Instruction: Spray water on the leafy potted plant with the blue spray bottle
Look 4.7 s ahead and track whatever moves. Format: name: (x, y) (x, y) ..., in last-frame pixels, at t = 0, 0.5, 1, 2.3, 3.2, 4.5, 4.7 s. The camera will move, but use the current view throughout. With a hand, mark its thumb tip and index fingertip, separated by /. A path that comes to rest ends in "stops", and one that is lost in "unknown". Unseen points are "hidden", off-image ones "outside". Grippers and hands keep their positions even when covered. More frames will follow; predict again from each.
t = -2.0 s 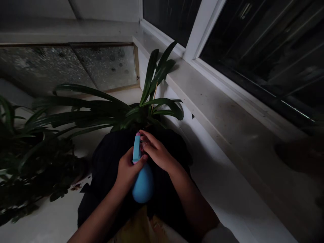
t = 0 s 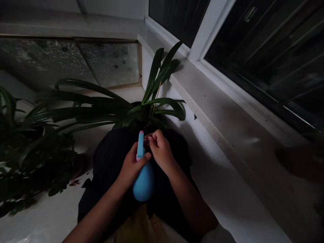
left hand: (150, 152)/(149, 144) (148, 154)/(145, 153) (150, 156)/(147, 145) (149, 153)/(143, 154) (150, 153)/(146, 152) (136, 162)/(144, 145) (132, 155)/(142, 145)
right hand: (148, 137)/(151, 141) (141, 139)/(139, 145) (134, 164)/(129, 141) (130, 166)/(132, 153) (132, 161)/(135, 154) (124, 186)/(135, 138) (125, 178)/(135, 147)

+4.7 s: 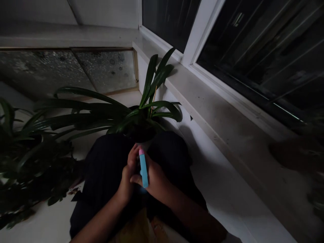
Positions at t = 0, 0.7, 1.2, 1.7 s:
left hand: (131, 158)/(141, 148) (146, 159)/(145, 165) (127, 150)/(135, 144) (124, 150)/(135, 146)
right hand: (125, 181)/(134, 150) (131, 165)/(140, 150) (124, 171)/(133, 147) (127, 168)/(130, 153)

